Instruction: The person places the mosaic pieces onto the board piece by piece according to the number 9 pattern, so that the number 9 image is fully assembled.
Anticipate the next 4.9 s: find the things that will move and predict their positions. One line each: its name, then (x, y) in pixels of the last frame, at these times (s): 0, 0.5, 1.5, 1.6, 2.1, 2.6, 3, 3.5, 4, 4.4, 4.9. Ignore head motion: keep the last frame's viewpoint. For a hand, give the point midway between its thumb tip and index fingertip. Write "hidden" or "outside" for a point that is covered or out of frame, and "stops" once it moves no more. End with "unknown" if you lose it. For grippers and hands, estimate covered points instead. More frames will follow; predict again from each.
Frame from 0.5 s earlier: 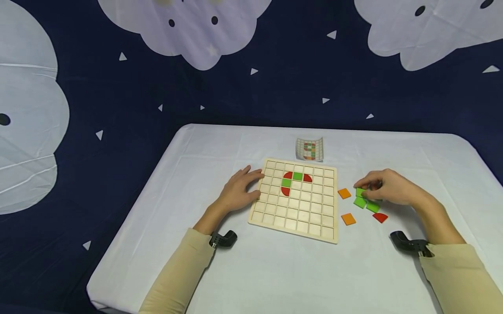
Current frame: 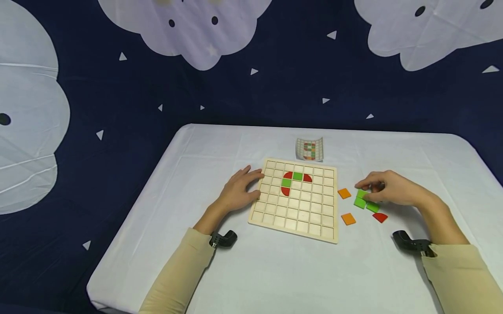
green square tile: (362, 194) (362, 193) (356, 187) (354, 187) (346, 186) (337, 184) (328, 181) (322, 183) (312, 186) (306, 187) (296, 188)
right hand: (361, 194) (362, 193) (356, 189) (355, 189) (347, 188) (338, 185) (329, 182) (322, 184) (312, 187) (306, 187) (297, 189)

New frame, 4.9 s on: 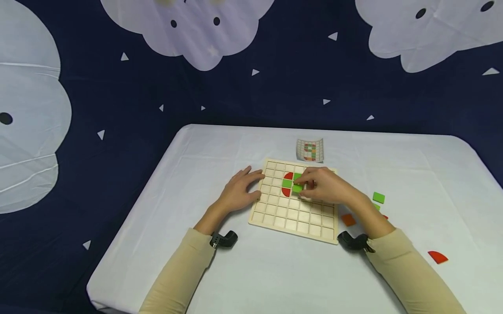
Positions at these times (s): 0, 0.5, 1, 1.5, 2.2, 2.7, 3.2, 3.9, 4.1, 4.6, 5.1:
right hand: (298, 190) (295, 193) (295, 195) (301, 192) (316, 190) (331, 191) (343, 193) (357, 199) (360, 202) (361, 202) (358, 200)

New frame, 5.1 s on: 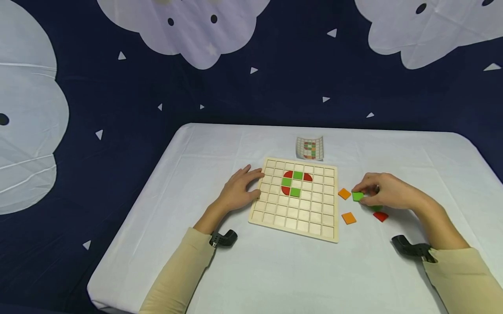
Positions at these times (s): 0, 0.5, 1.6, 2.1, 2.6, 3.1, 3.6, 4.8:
green square tile: (358, 196) (356, 193) (340, 185) (333, 185) (325, 183) (318, 182) (310, 185) (307, 185)
right hand: (358, 198) (356, 195) (341, 187) (333, 185) (325, 184) (317, 183) (310, 186) (308, 186)

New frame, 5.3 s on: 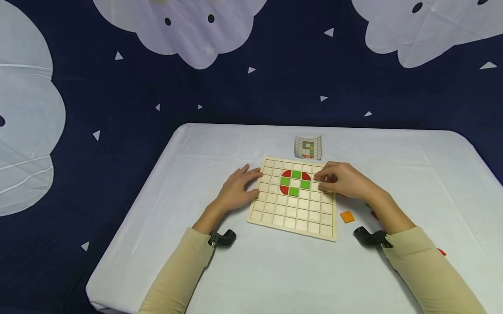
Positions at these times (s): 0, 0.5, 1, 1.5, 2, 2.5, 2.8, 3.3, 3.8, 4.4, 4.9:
right hand: (317, 183) (333, 183) (346, 185) (353, 187) (357, 190) (350, 192) (344, 193) stops

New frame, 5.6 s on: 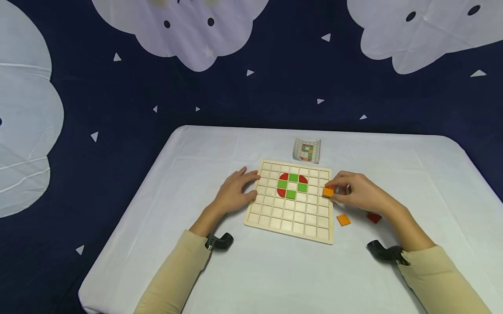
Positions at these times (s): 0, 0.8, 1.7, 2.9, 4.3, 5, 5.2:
orange square tile: (328, 192) (319, 191) (306, 193) (302, 197) stops
right hand: (330, 194) (320, 192) (307, 194) (302, 198) (317, 195) (333, 196) (338, 196)

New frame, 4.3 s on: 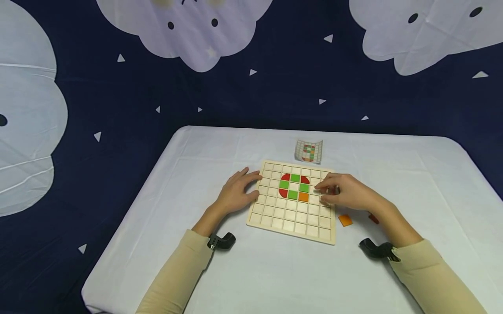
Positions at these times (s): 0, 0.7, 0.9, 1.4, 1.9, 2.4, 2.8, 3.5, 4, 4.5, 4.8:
green square tile: hidden (370, 210) (370, 210) (370, 210) (370, 210) (367, 204) (367, 202) (361, 199) (352, 197) (341, 191) (335, 190)
right hand: (319, 196) (335, 196) (340, 197) (349, 196) (362, 199) (363, 198) (367, 203) (362, 201) (353, 198) (341, 192) (337, 191)

